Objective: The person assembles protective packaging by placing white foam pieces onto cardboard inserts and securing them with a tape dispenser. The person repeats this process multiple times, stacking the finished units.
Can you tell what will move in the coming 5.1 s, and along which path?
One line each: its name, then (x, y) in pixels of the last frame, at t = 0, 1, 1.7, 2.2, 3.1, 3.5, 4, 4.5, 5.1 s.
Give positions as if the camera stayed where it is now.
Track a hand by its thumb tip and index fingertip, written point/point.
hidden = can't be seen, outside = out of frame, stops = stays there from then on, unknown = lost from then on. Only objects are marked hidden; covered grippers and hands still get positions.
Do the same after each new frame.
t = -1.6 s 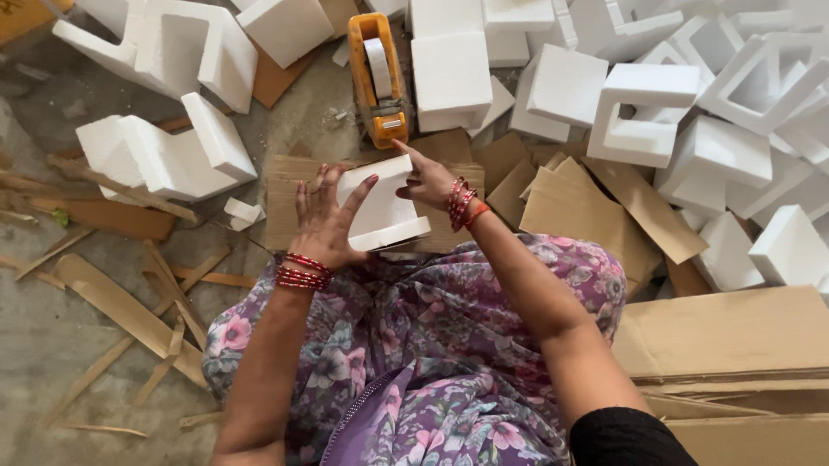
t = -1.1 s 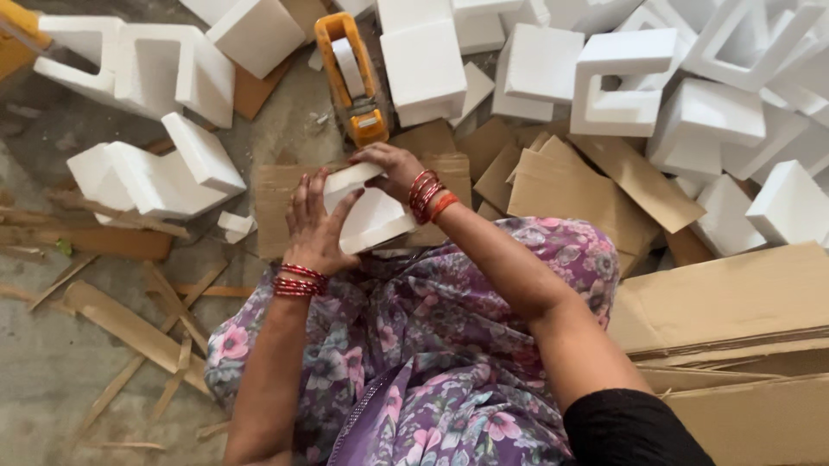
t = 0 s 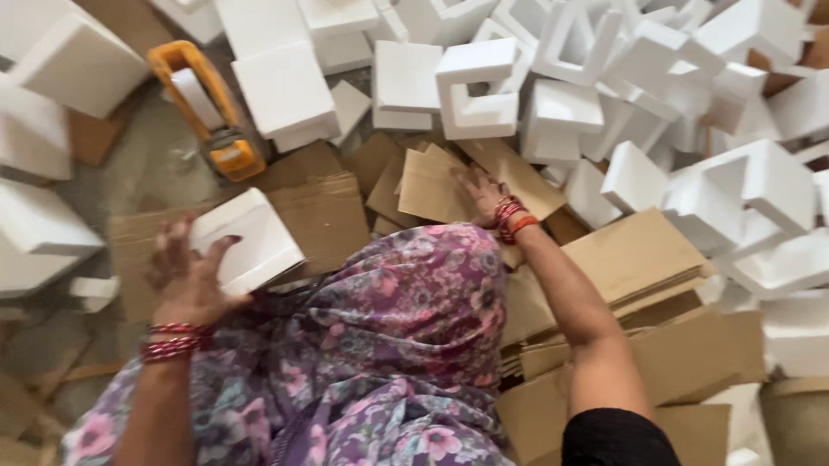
white U-shaped foam piece: (246, 243) (251, 249) (237, 281) (226, 305) (270, 279) (268, 260) (260, 256) stops
orange-brown cardboard strip: (447, 192) (383, 165) (231, 227) (236, 232) (247, 241) (261, 258) (247, 259) stops
left hand: (248, 309)/(233, 249) (255, 308)/(242, 251) (250, 286)/(234, 241) (226, 266)/(197, 234) (214, 254)/(187, 241) (206, 253)/(199, 239) (226, 236)/(203, 238) (226, 228)/(214, 205) (232, 230)/(218, 209)
right hand: (458, 233)/(452, 176) (397, 137)/(389, 137) (261, 226)/(263, 211) (276, 234)/(277, 219) (281, 231)/(273, 231) (274, 244)/(267, 233) (261, 244)/(277, 230) (282, 245)/(300, 238) (270, 262)/(266, 250)

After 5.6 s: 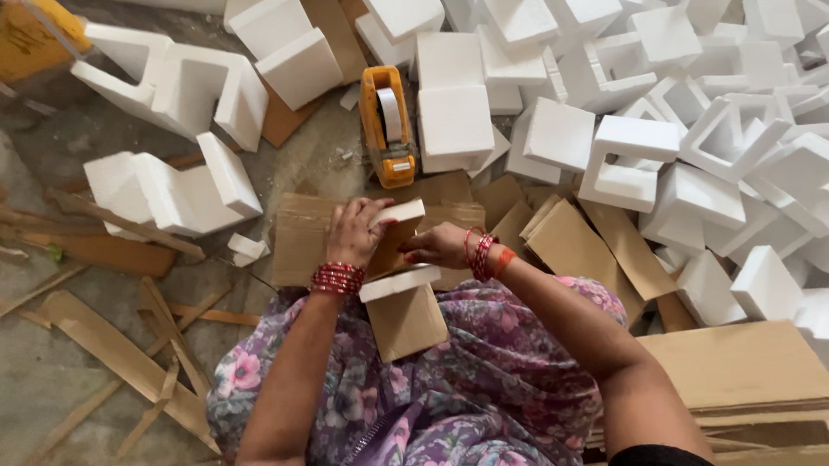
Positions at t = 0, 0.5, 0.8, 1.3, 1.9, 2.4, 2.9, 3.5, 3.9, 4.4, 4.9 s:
orange-brown cardboard strip: (392, 251) (394, 247) (395, 250) (393, 253) (395, 254) (392, 254) (384, 254) (387, 254) (388, 254) (385, 254) (408, 257)
left hand: (394, 222)/(389, 201) (394, 223)/(389, 201) (390, 221)/(387, 199) (392, 229)/(387, 206) (385, 227)/(388, 201) (383, 230)/(370, 204) (341, 224)/(348, 217) (371, 234)/(353, 213) (350, 224)/(353, 216) (371, 233)/(353, 215) (386, 236)/(404, 210)
right hand: (413, 256)/(403, 250) (420, 272)/(404, 258) (421, 273)/(404, 270) (410, 266)/(393, 266) (390, 257)/(381, 250) (375, 251)/(368, 238) (385, 244)/(380, 236) (402, 241)/(417, 229) (401, 239)/(414, 212) (392, 226)/(395, 207) (431, 174)/(425, 161)

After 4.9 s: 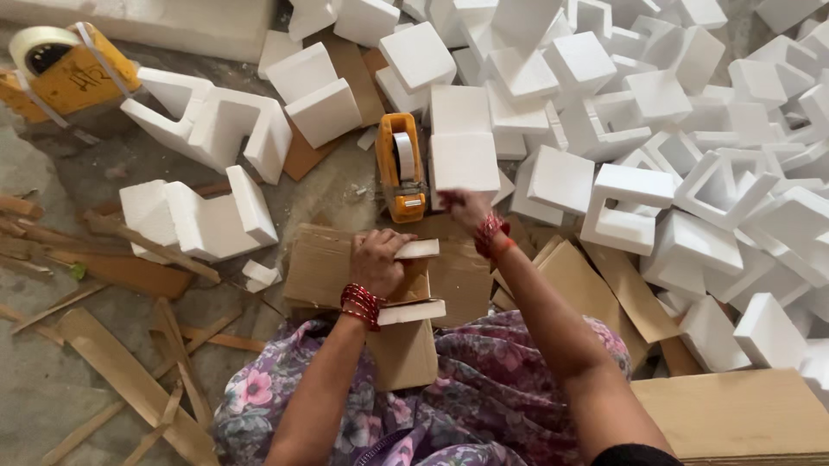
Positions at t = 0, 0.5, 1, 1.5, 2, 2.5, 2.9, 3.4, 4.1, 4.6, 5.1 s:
white U-shaped foam piece: (411, 281) (413, 272) (413, 272) (413, 271) (409, 274) (410, 274) (413, 273) (406, 271) (428, 269) stops
orange-brown cardboard strip: (412, 281) (411, 273) (411, 273) (413, 272) (409, 274) (409, 274) (410, 274) (403, 273) (423, 270) (423, 268) (414, 275)
left hand: (392, 259)/(412, 236) (399, 248)/(407, 226) (392, 254)/(409, 231) (388, 252)/(409, 231) (385, 253)/(406, 234) (387, 250)/(406, 232) (384, 242)/(398, 231) (382, 242)/(394, 233) (409, 246)/(410, 226) (412, 245)/(414, 222) (402, 242)/(414, 223)
right hand: (438, 204)/(433, 192) (422, 201)/(425, 212) (433, 270)/(433, 275) (420, 248)/(429, 241) (429, 196)/(425, 205) (408, 205)/(410, 213) (405, 234)/(405, 231) (425, 243)/(420, 214) (424, 176)/(431, 182) (422, 206)/(422, 217) (428, 262)/(424, 266)

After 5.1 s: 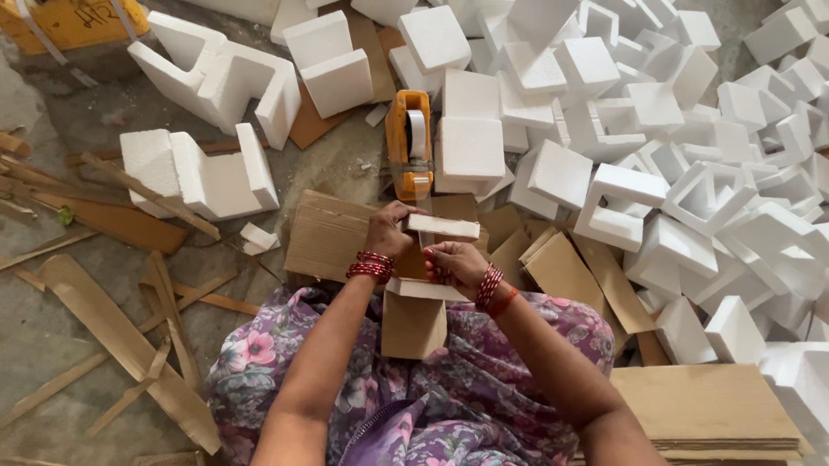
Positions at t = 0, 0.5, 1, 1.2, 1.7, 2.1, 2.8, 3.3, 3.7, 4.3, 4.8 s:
white U-shaped foam piece: (435, 259) (435, 261) (436, 264) (441, 266) (441, 266) (441, 264) (435, 278) (439, 277) (435, 262) (407, 270) (408, 258)
orange-brown cardboard strip: (417, 263) (419, 262) (433, 263) (436, 265) (436, 264) (434, 265) (430, 276) (436, 276) (431, 262) (403, 274) (409, 258)
left hand: (409, 229)/(422, 211) (411, 243)/(424, 216) (423, 246)/(420, 226) (424, 248)/(423, 225) (426, 249)/(425, 225) (424, 249)/(424, 223) (425, 254)/(417, 221) (420, 262)/(414, 239) (379, 269)/(361, 263) (378, 263)/(395, 223) (386, 232)/(405, 208)
right hand: (432, 251)/(427, 255) (422, 255)/(416, 252) (437, 199)/(436, 204) (423, 181)/(424, 195) (426, 183)/(420, 189) (419, 191)/(420, 198) (430, 233)/(439, 230) (438, 240)/(442, 222) (440, 248)/(452, 233) (458, 255)/(458, 251) (421, 237)/(417, 206)

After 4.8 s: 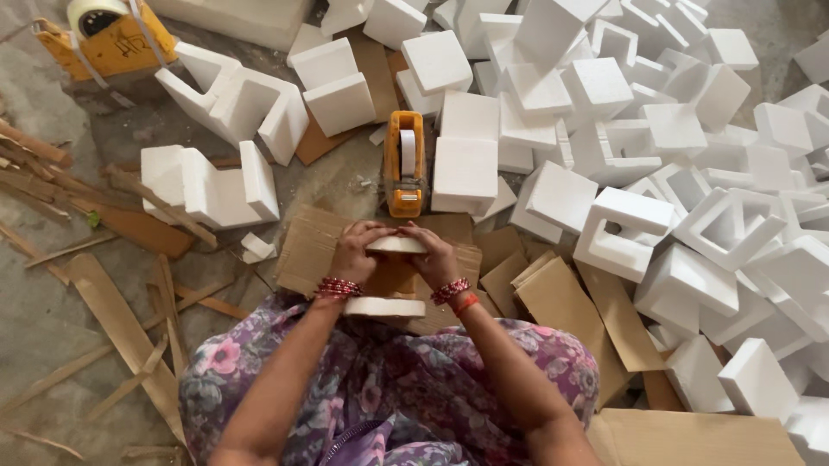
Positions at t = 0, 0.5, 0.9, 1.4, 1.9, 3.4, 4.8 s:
right hand: (406, 255)/(403, 225) (431, 212)/(426, 202) (414, 182)/(417, 188) (424, 274)/(422, 277) (420, 252)/(428, 248) (407, 210)/(404, 212) (404, 269)/(415, 241)

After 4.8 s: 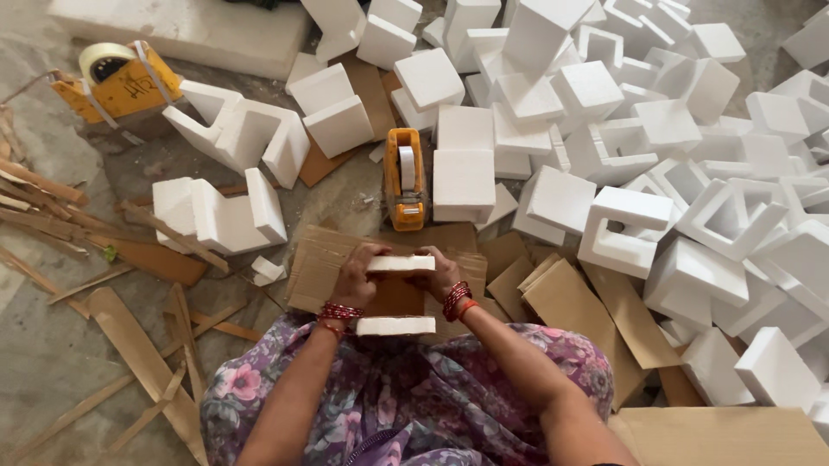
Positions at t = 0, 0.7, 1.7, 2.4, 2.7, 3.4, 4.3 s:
white U-shaped foam piece: (398, 295) (438, 286) (437, 282) (441, 283) stops
orange-brown cardboard strip: (396, 295) (436, 286) (434, 282) (427, 282) (424, 284) (425, 286) (438, 286)
left hand: (373, 274)/(386, 249) (422, 266)/(420, 242) (421, 263)/(423, 239) (412, 264)/(424, 242) (404, 267)/(424, 244) (422, 267)/(425, 242) (428, 271)/(423, 250)
right hand: (409, 277)/(418, 248) (416, 194)/(424, 199) (420, 215)/(423, 223) (430, 281)/(428, 283) (429, 286)/(429, 289) (430, 279)/(431, 277) (413, 207)/(418, 216)

